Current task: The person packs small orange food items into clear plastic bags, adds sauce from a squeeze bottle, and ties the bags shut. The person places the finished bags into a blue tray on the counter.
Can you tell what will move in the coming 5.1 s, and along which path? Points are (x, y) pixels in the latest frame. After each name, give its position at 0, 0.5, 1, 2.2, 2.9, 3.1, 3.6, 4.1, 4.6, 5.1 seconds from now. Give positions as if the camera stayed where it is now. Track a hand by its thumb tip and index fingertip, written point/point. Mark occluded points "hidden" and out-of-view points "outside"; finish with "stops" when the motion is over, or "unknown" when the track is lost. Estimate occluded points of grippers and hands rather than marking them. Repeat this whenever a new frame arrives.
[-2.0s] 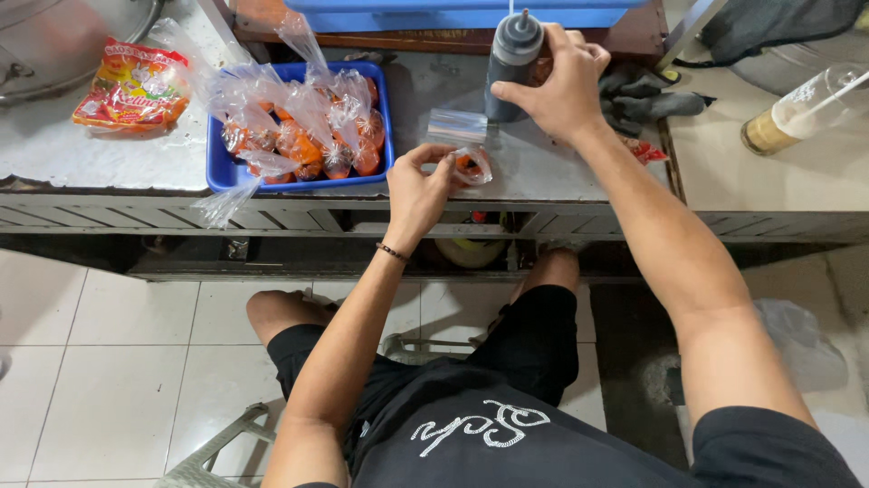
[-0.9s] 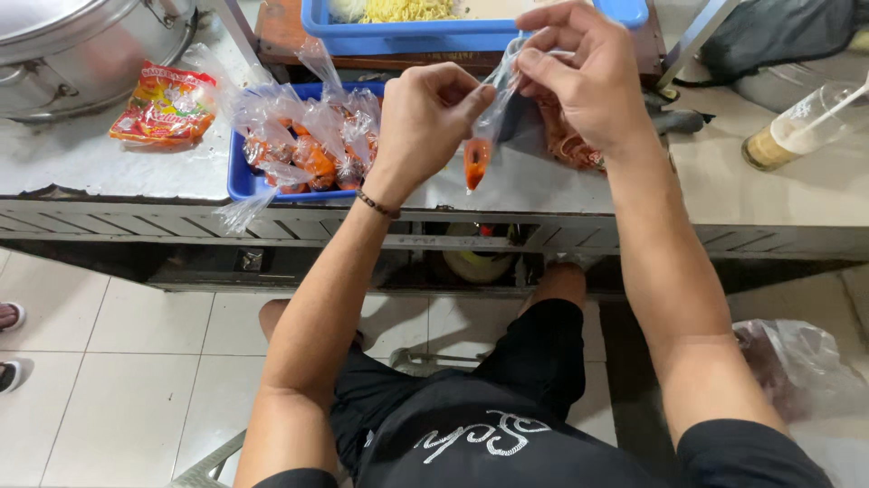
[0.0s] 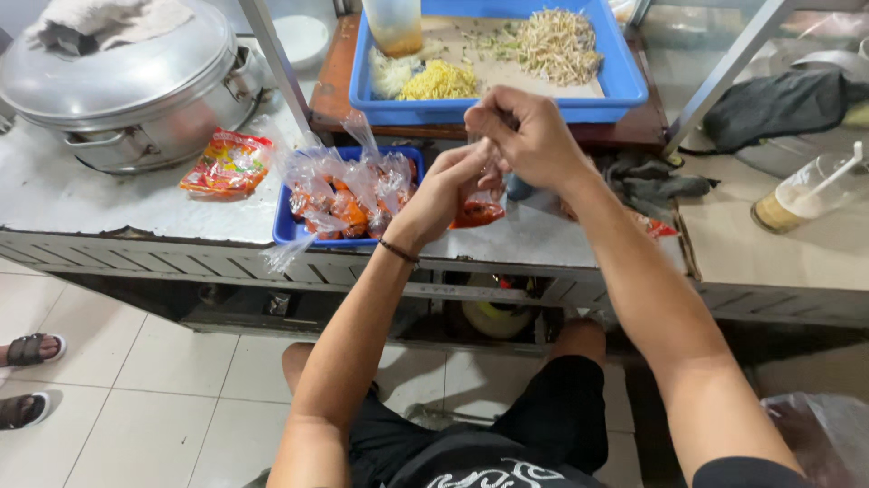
small clear bag of orange sauce: (478, 207) (481, 191) (465, 187) (492, 200) (487, 212) (488, 190) (513, 217) (525, 196) (527, 215) (528, 204)
left hand: (489, 145)/(506, 172) (477, 156)/(493, 176) (453, 151)/(467, 168) (478, 163)/(494, 175) (492, 185)/(486, 215) (501, 201)/(492, 203) (521, 201)/(524, 195) (518, 184)/(514, 180) (534, 193)/(532, 193) (522, 187)/(529, 180)
right hand: (466, 118)/(475, 131) (493, 72)/(497, 92) (461, 208)/(483, 172) (508, 185)/(482, 180) (503, 191)/(475, 167) (512, 200)/(526, 208) (579, 170)/(576, 174) (513, 207)/(515, 212) (536, 192)/(529, 180) (533, 190)/(535, 194)

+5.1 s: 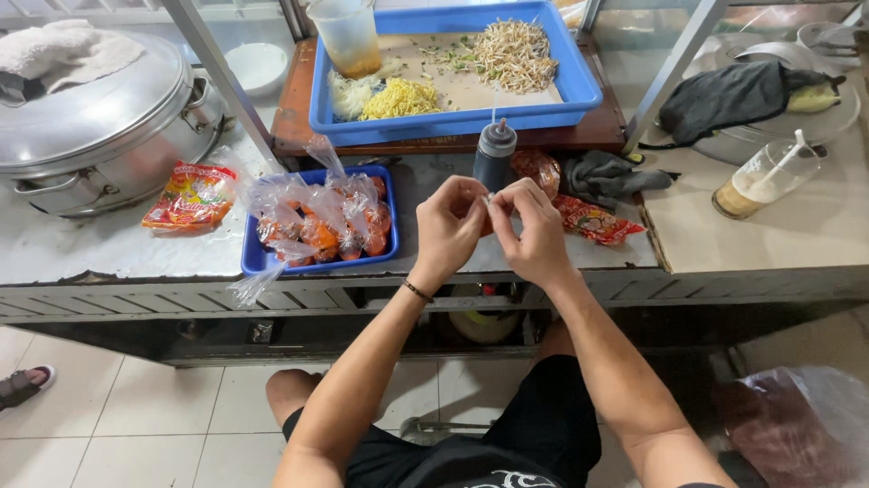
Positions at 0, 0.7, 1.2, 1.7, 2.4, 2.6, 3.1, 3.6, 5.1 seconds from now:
small clear bag of orange sauce: (487, 217) (478, 224) (413, 224) (257, 239) hidden hidden hidden hidden hidden
stack of empty clear plastic bags: hidden hidden hidden hidden (436, 218) (435, 204) (435, 181) (583, 193) (677, 186)
dark gray cloth: (610, 178) (610, 178) (610, 178) (610, 178) (610, 178) (610, 178) (610, 178) (610, 178) (449, 201)
left hand: (480, 200)/(486, 192) (484, 195)/(478, 195) (406, 204)/(414, 198) (255, 225)/(256, 221) (258, 246)/(250, 242) (234, 260)/(220, 245) (333, 283)/(327, 270) (417, 259)/(420, 241) (468, 366)/(469, 353)
right hand: (491, 203)/(494, 206) (483, 180)/(481, 188) (390, 149)/(392, 160) (279, 190)/(278, 185) (454, 219)/(444, 194) (452, 212)/(447, 197) (449, 192)/(447, 178) (575, 197)/(589, 182) (413, 210)/(405, 206)

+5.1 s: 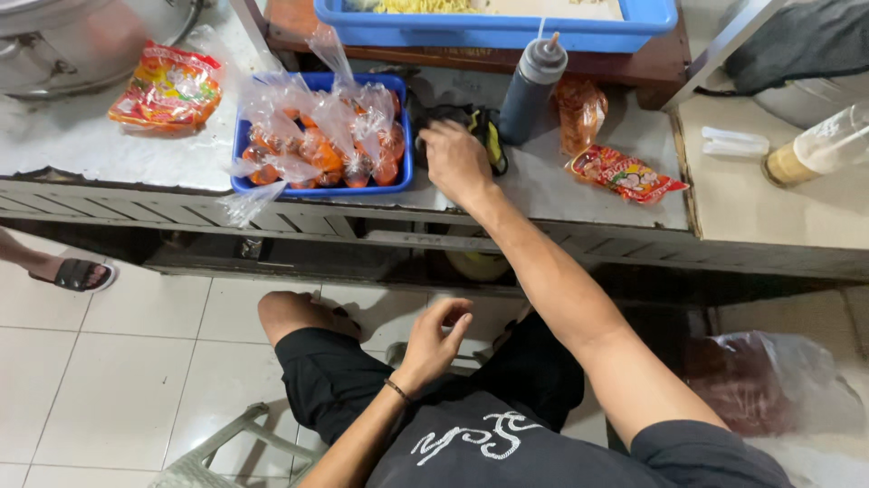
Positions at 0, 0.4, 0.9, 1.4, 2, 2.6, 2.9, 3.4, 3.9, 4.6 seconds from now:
dark gray cloth: (468, 133) (486, 194) (462, 208) (675, 105) (669, 134) stops
crumpled orange sauce packet: (578, 114) (578, 114) (578, 114) (578, 114) (597, 108) (578, 245) (477, 241) (246, 235) (424, 217) (476, 200)
crumpled red printed sauce packet: (625, 175) (625, 175) (625, 175) (625, 175) (625, 175) (625, 175) (625, 175) (556, 198) (432, 264) (482, 244)
left hand: (469, 316)/(472, 303) (441, 300)/(443, 287) (468, 275)/(468, 255) (495, 295)/(499, 283) (493, 273)/(497, 259) (574, 293)/(582, 221) (480, 276)/(475, 249) (237, 260)/(249, 250) (269, 229)/(294, 234) (149, 118)/(140, 111)
right hand: (426, 139)/(418, 133) (471, 207)/(462, 200) (491, 200)/(473, 192) (731, 73)/(740, 26) (608, 100)/(621, 87) (581, 260)/(578, 222) (546, 240)/(540, 237) (550, 205)/(557, 183) (425, 276)/(445, 245) (473, 249)/(506, 218)

